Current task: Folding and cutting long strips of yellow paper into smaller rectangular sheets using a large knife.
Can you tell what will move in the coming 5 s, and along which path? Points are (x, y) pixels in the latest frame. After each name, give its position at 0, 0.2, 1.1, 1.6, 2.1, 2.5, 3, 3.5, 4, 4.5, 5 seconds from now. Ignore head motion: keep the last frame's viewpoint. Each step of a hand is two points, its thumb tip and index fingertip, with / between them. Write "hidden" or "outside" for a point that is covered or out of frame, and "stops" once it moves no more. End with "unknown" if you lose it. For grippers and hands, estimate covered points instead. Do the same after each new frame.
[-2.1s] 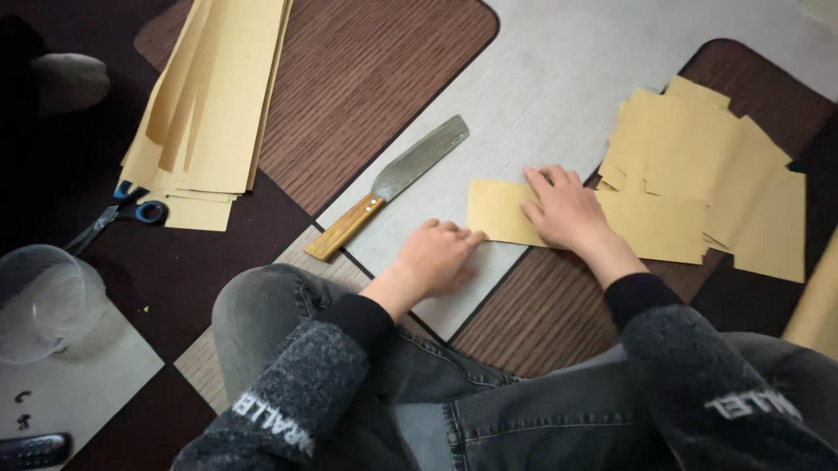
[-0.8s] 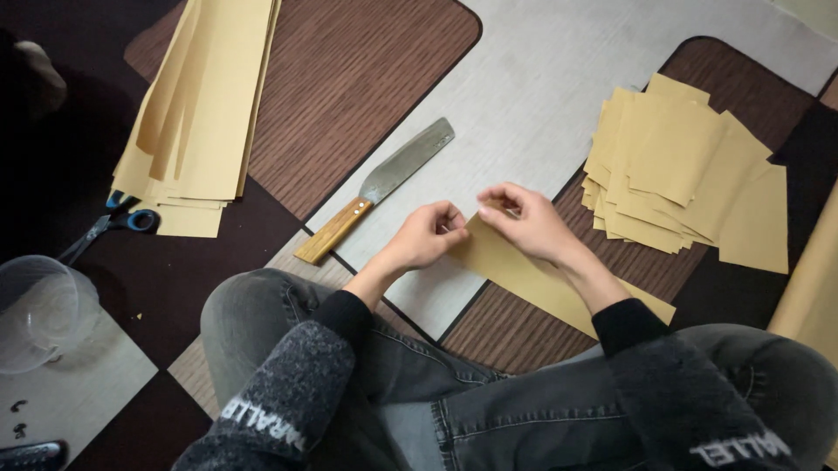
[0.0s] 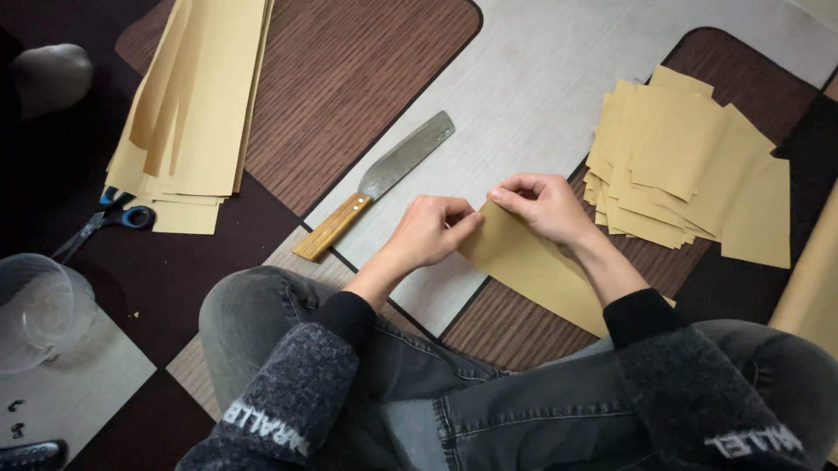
large knife with wooden handle: (376, 182) (376, 182) (376, 182) (376, 182) (376, 182) (376, 182) (376, 182) (376, 182) (383, 184) (385, 187) (414, 155)
yellow paper strip: (557, 272) (560, 266) (571, 250) (574, 251) (624, 145) (679, 170) (537, 229) (544, 241) (626, 219) (618, 234) (626, 214)
left hand: (475, 221)/(473, 230) (477, 221)/(474, 228) (466, 210)/(471, 210) (458, 205)/(462, 210) (420, 179)/(428, 173) (412, 155)/(422, 149) (450, 161)/(448, 160) (451, 184)/(447, 197) (398, 206)/(390, 187) (364, 209)/(357, 190) (401, 193)/(376, 172)
right hand: (493, 198)/(493, 198) (508, 186)/(510, 185) (534, 223)/(534, 205) (549, 217)/(558, 221) (637, 118)/(632, 122) (666, 99)/(662, 107) (519, 201)/(532, 208) (523, 220)/(534, 222) (624, 195)/(661, 202) (609, 214)/(624, 224) (632, 191)/(626, 201)

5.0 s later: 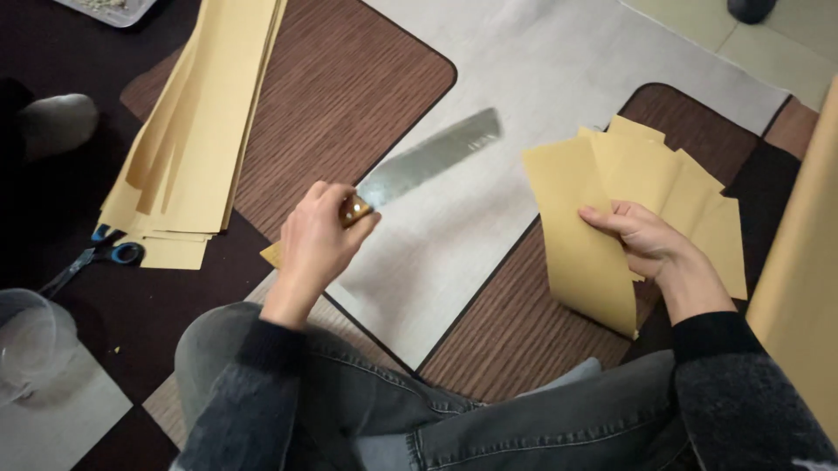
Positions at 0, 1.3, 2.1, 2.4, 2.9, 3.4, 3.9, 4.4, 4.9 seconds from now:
large knife with wooden handle: (386, 183) (433, 190) (424, 196) (423, 198) (421, 197) (420, 199) (443, 212) (441, 208) (423, 206)
yellow paper strip: (585, 238) (612, 235) (604, 225) (604, 227) (603, 227) (600, 227) (548, 246) (541, 249) (560, 243)
left hand: (374, 218)/(351, 199) (410, 223)/(395, 205) (403, 223)/(391, 204) (402, 223)/(389, 204) (401, 222)/(389, 200) (402, 223)/(389, 205) (423, 241)/(415, 218) (420, 237)/(410, 213) (402, 234)/(394, 211)
right hand: (589, 216)/(584, 226) (619, 211)/(610, 220) (611, 204)/(599, 209) (610, 204)/(598, 211) (609, 204)/(598, 210) (604, 204)/(594, 210) (546, 226)/(553, 231) (536, 232)/(542, 235) (558, 224)/(563, 228)

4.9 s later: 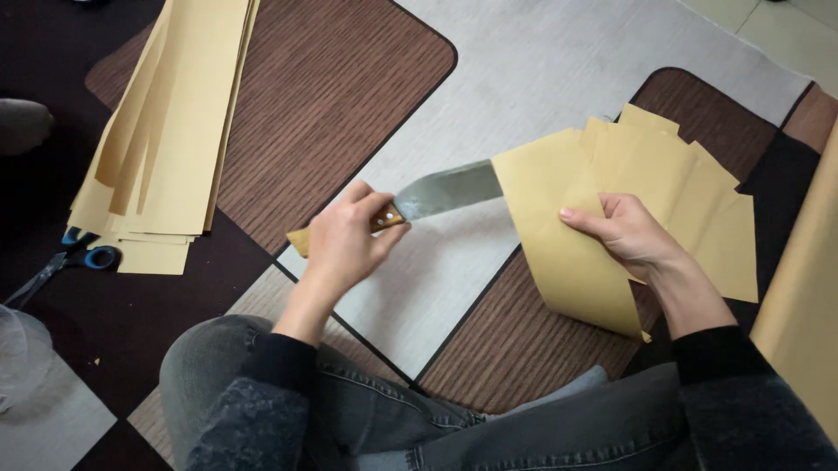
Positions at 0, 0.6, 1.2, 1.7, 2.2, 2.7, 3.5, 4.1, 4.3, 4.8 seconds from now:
large knife with wooden handle: (423, 199) (424, 200) (453, 209) (424, 201) (450, 207) (443, 207) (435, 204) (452, 209) (445, 206) (354, 177)
yellow paper strip: (570, 239) (563, 244) (549, 252) (561, 244) (548, 250) (555, 248) (561, 249) (558, 258) (561, 258) (562, 245)
left hand: (400, 229)/(391, 203) (402, 232)/(393, 203) (428, 238)/(421, 212) (399, 232)/(393, 205) (423, 237)/(417, 209) (418, 239)/(412, 212) (410, 234)/(405, 208) (426, 240)/(420, 210) (421, 236)/(413, 209) (350, 211)/(331, 183)
right hand: (568, 220)/(573, 223) (564, 226)/(570, 227) (544, 239)/(552, 239) (566, 229)/(571, 231) (548, 241)/(554, 241) (556, 238)/(561, 238) (562, 238)/(568, 240) (553, 252)/(558, 253) (555, 250)/(561, 253) (564, 233)/(571, 235)

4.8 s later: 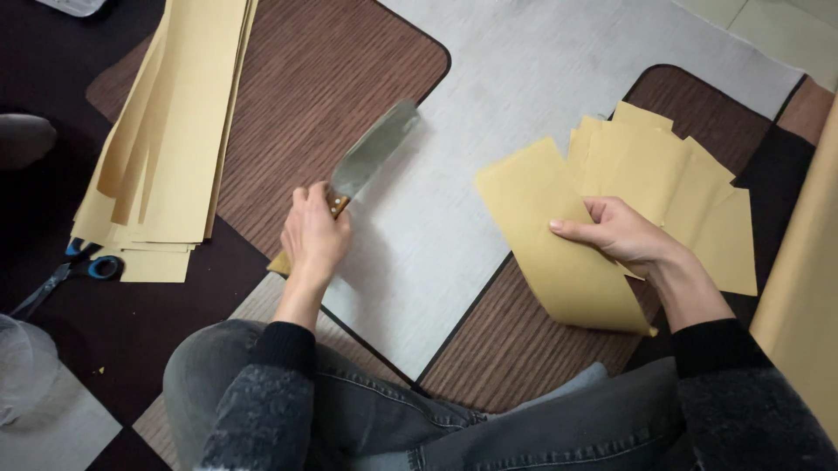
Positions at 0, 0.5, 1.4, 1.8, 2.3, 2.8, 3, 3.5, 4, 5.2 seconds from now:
yellow paper strip: (557, 242) (545, 231) (488, 247) (469, 225) (422, 203) (436, 231) (459, 224) (464, 233) (470, 231) (480, 232)
left hand: (346, 214)/(327, 187) (445, 238)/(431, 206) (430, 208)/(428, 219) (452, 215)/(446, 215) (362, 192)/(354, 187) (402, 203)/(401, 173) (457, 242)/(469, 202) (485, 275)/(478, 232) (480, 256)/(478, 217) (442, 243)/(445, 208)
right hand: (558, 230)/(565, 232) (549, 224)/(554, 219) (584, 212)/(576, 212) (529, 238)/(525, 200) (533, 246)/(532, 237) (511, 234)/(523, 235) (508, 239)/(510, 232) (525, 229)/(520, 240) (517, 236)/(519, 241) (529, 233)/(534, 239)

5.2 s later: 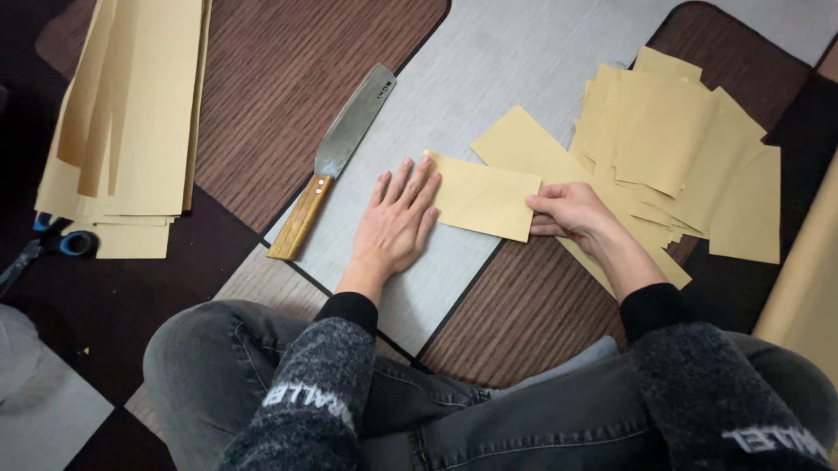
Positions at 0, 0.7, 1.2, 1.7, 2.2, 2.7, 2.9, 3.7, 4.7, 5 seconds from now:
yellow paper strip: (477, 198) (478, 197) (478, 198) (487, 210) (488, 209) (488, 210) (490, 207) stops
left hand: (436, 210)/(439, 172) (437, 211)/(436, 171) (436, 212)/(436, 172) (446, 224)/(444, 182) (449, 226)/(447, 182) (440, 280)/(444, 222) (437, 280)/(442, 226) (442, 271)/(440, 226) (428, 246)/(435, 233) (427, 260)/(435, 245)
right hand: (529, 198)/(534, 204) (528, 200)/(532, 205) (529, 200)/(533, 205) (550, 208)/(554, 212) (457, 197)/(442, 177) (451, 217)/(446, 169) (460, 201)/(444, 168) (458, 189)/(445, 164) (463, 198)/(445, 170) (463, 194)/(448, 167)

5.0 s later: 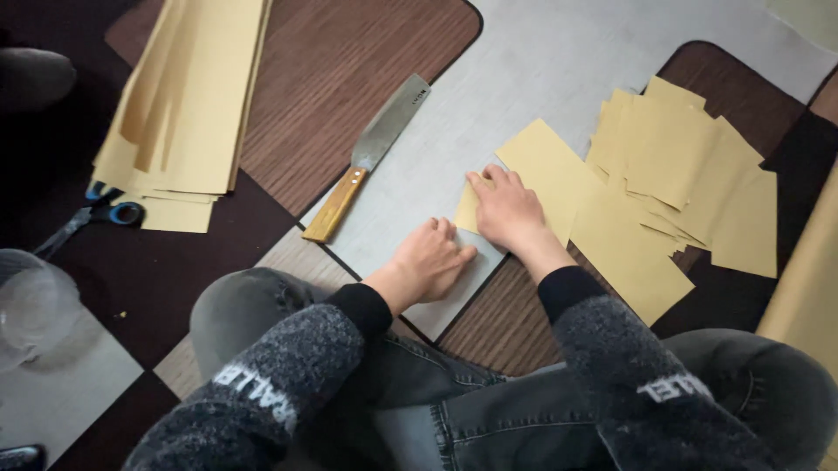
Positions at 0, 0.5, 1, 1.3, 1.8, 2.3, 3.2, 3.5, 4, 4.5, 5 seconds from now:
large knife with wooden handle: (368, 154) (368, 154) (368, 154) (368, 154) (368, 154) (368, 154) (368, 154) (368, 154) (372, 161) (387, 141) (410, 164)
yellow paper strip: (515, 215) (511, 220) (495, 243) (490, 245) (480, 258) (502, 239) (519, 236) (520, 237) (552, 210) (557, 197) (589, 174)
left hand: (449, 264)/(457, 251) (447, 244)/(446, 234) (435, 238)/(439, 204) (446, 240)/(443, 197) (434, 242)/(433, 221) (461, 191)/(459, 194) (462, 192)/(461, 196) (464, 199)/(459, 208) (376, 200)/(352, 157) (381, 180)/(352, 127) (389, 204)/(370, 178)
right hand: (485, 205)/(471, 178) (517, 224)/(528, 186) (505, 242)/(523, 218) (493, 243)/(508, 207) (486, 250)/(497, 205) (502, 231)/(504, 219) (517, 251)/(523, 250) (521, 250)/(530, 249) (557, 222)/(557, 217) (565, 213)/(564, 209) (600, 182)/(593, 178)

